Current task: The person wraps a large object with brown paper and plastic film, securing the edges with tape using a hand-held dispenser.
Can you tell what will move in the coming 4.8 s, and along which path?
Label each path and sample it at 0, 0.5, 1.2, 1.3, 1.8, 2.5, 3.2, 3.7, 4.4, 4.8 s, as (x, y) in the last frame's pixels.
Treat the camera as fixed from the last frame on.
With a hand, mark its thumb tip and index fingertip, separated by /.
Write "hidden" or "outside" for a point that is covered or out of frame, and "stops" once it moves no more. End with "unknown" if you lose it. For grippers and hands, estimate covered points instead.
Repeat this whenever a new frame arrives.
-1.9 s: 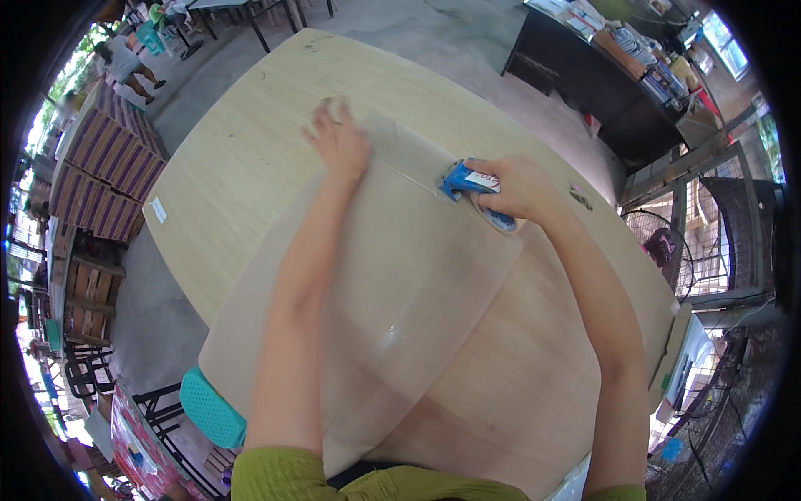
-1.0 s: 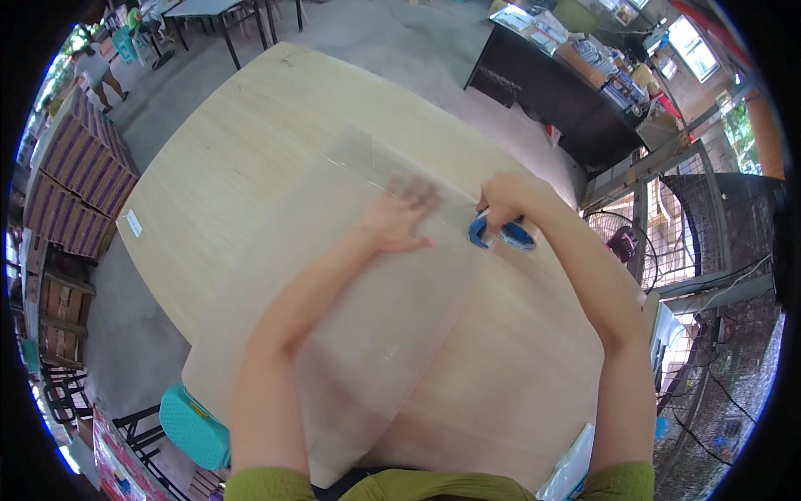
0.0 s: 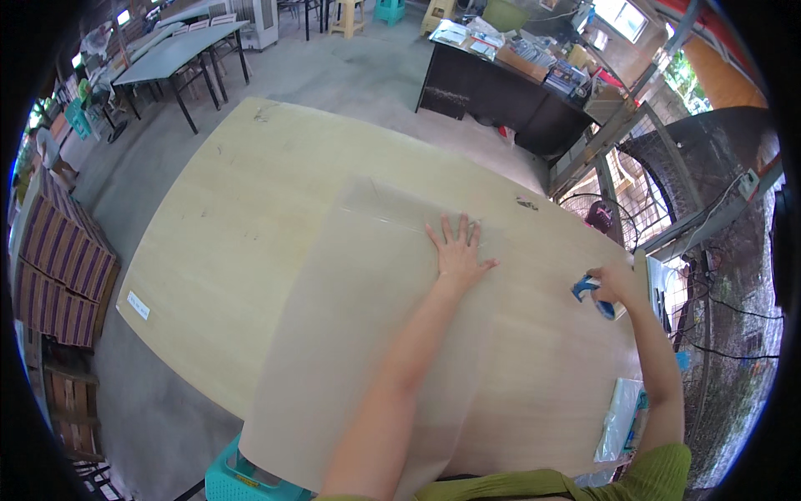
blue tape dispenser: (598, 296) (490, 206) (345, 167) (338, 162) (432, 205) (392, 185) (369, 167) (560, 272) (575, 340) (575, 340)
large flat package wrapped in brown paper: (373, 326) (373, 326) (374, 339) (373, 337) (371, 330) (369, 338) (368, 347) (380, 343) (364, 348) (378, 335)
left hand: (491, 258)/(477, 222) (339, 310)/(320, 279) (307, 322)/(286, 290) (306, 321)/(285, 290) (307, 322)/(283, 292) (306, 320)/(283, 290) (309, 317)/(284, 290) (313, 318)/(287, 289) (273, 351)/(250, 333) (276, 336)/(275, 311)
right hand: (596, 292)/(588, 271) (494, 226)/(502, 184) (356, 187)/(350, 149) (348, 181)/(339, 145) (446, 221)/(441, 185) (395, 202)/(399, 165) (372, 176)/(372, 142) (554, 289)/(568, 260) (469, 404)/(478, 373) (445, 397)/(474, 366)

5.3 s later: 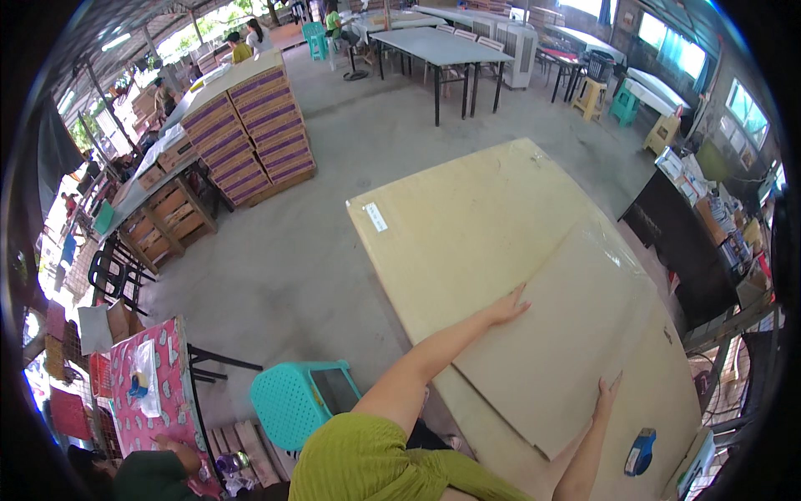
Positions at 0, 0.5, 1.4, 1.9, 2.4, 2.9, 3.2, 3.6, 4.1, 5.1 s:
large flat package wrapped in brown paper: (561, 336) (555, 346) (578, 341) (574, 339) (583, 333) (577, 330) (587, 342) (587, 336) (589, 341) (576, 342)
left hand: (530, 303)/(520, 281) (465, 372)/(446, 348) (536, 404)/(536, 382) (523, 413)/(528, 394) (575, 396)/(597, 387) (574, 396)/(596, 386) (578, 403)/(599, 394) unknown
right hand: (601, 380)/(621, 369) (530, 463)/(547, 447) (569, 432)/(593, 390) (565, 414)/(592, 387) (562, 416)/(595, 410) (535, 421)/(566, 415) (488, 435)/(504, 420) (578, 422)/(573, 416) (555, 412)/(551, 409) (511, 449)/(502, 443)

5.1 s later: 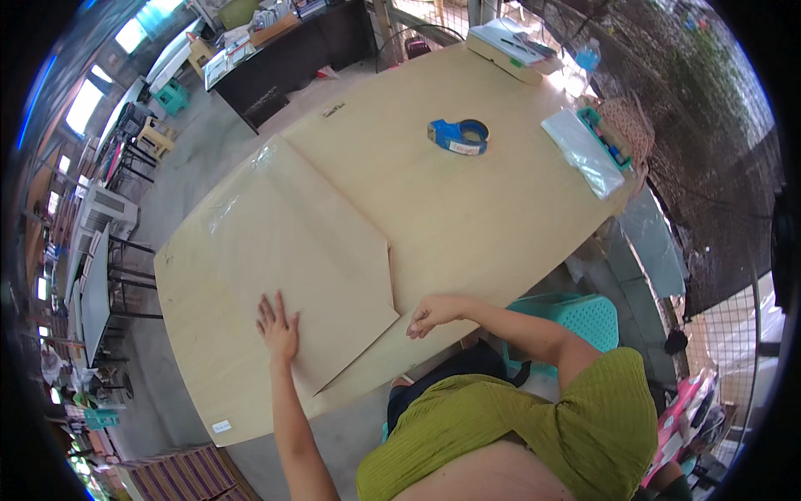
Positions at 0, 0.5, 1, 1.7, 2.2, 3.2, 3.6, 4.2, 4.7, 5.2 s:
large flat package wrapped in brown paper: (300, 257) (301, 274) (284, 276) (296, 263) (291, 267) (282, 273) (284, 273) (282, 271) (295, 266) (302, 242)
left hand: (299, 315)/(279, 292) (297, 378)/(297, 326) (295, 362)/(291, 329) (293, 347)/(294, 322) (298, 353)/(291, 321) (297, 352)/(291, 324) (291, 345)/(292, 325) (289, 344)/(290, 324) (294, 321)/(291, 295) (321, 233)/(303, 213)
right hand: (411, 330)/(409, 334) (330, 383)/(330, 374) (325, 362)/(332, 358) (343, 330)/(353, 312) (339, 321)/(350, 300) (340, 391)/(343, 352) (322, 392)/(330, 376) (334, 340)/(341, 352) (469, 279)/(454, 278) (310, 219)/(298, 198)

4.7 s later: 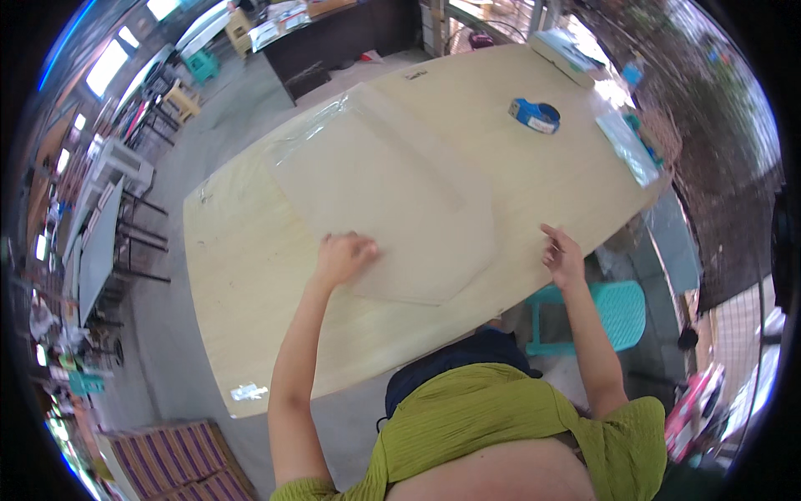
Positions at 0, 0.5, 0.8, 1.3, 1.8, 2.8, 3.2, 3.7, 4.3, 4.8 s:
large flat package wrapped in brown paper: (386, 200) (389, 181) (379, 188) (377, 186) (372, 184) stops
left hand: (374, 258)/(372, 232) (410, 175)/(392, 154) (409, 192)/(388, 170) (415, 264)/(384, 223) (416, 265)/(389, 224) (388, 288)/(349, 243) (378, 287)/(353, 241) (396, 269)/(380, 227) stops
right hand: (559, 226)/(542, 227) (402, 160)/(390, 139) (400, 178)/(384, 153) (459, 221)/(429, 187) (466, 223)/(435, 193) (426, 251)/(389, 217) (428, 253)/(392, 218) (453, 219)/(429, 178) (467, 213)/(444, 179) (454, 228)/(423, 194)

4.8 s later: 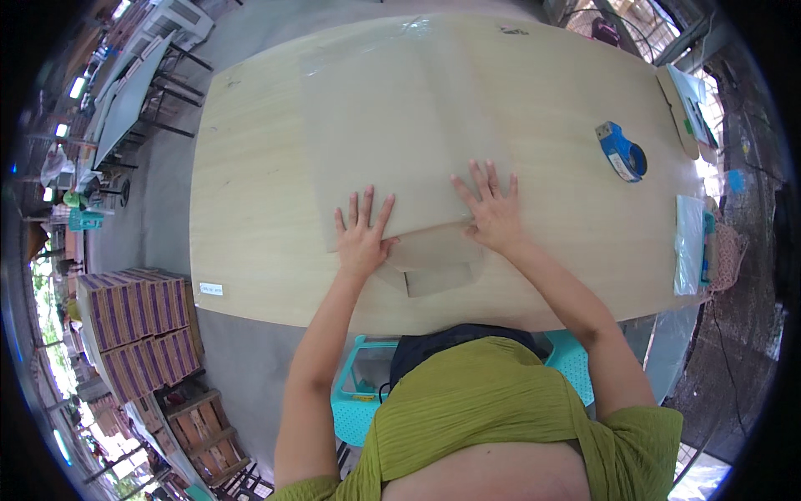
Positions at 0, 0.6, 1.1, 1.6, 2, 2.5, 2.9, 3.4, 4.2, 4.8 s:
large flat package wrapped in brown paper: (405, 138) (401, 141) (407, 141) (406, 137) (404, 133) (397, 134) (395, 128) (393, 185) (384, 204) (396, 195)
left hand: (396, 241)/(391, 197) (388, 292)/(387, 249) (386, 287)/(386, 247) (381, 260)/(383, 245) (391, 246)/(380, 247) (346, 252)/(351, 218) (383, 243)/(381, 232) (410, 283)/(407, 275) (381, 305)/(369, 274) (361, 303)/(365, 276)
right hand: (472, 228)/(455, 179) (469, 226)/(465, 171) (495, 221)/(540, 170) (494, 219)/(530, 165) (473, 222)/(465, 204) (472, 214)/(467, 213) (471, 214)/(469, 215) (496, 265)/(498, 261) (432, 277)/(445, 264) (431, 269)/(448, 244)

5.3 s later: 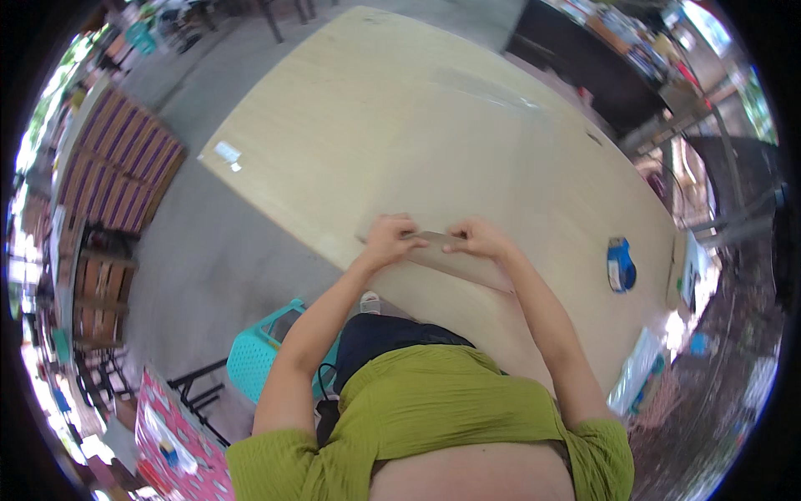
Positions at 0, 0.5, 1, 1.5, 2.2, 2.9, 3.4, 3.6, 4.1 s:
large flat package wrapped in brown paper: (466, 175) (480, 178) (482, 177) (478, 164) (460, 145) (469, 149) (473, 154) (467, 160) (460, 161)
left hand: (426, 244)/(417, 234) (419, 241)/(409, 237) (418, 241)/(409, 237) (409, 223)/(402, 221) (409, 200)/(401, 201) (395, 197)/(356, 208) (391, 195)/(352, 205) stops
right hand: (447, 253)/(457, 245) (506, 296)/(508, 260) (490, 277)/(500, 261) (469, 248)/(480, 253) (429, 254)/(413, 211) (428, 253)/(413, 205) (477, 271)/(481, 227) (536, 277)/(547, 241) (610, 273)/(629, 251)

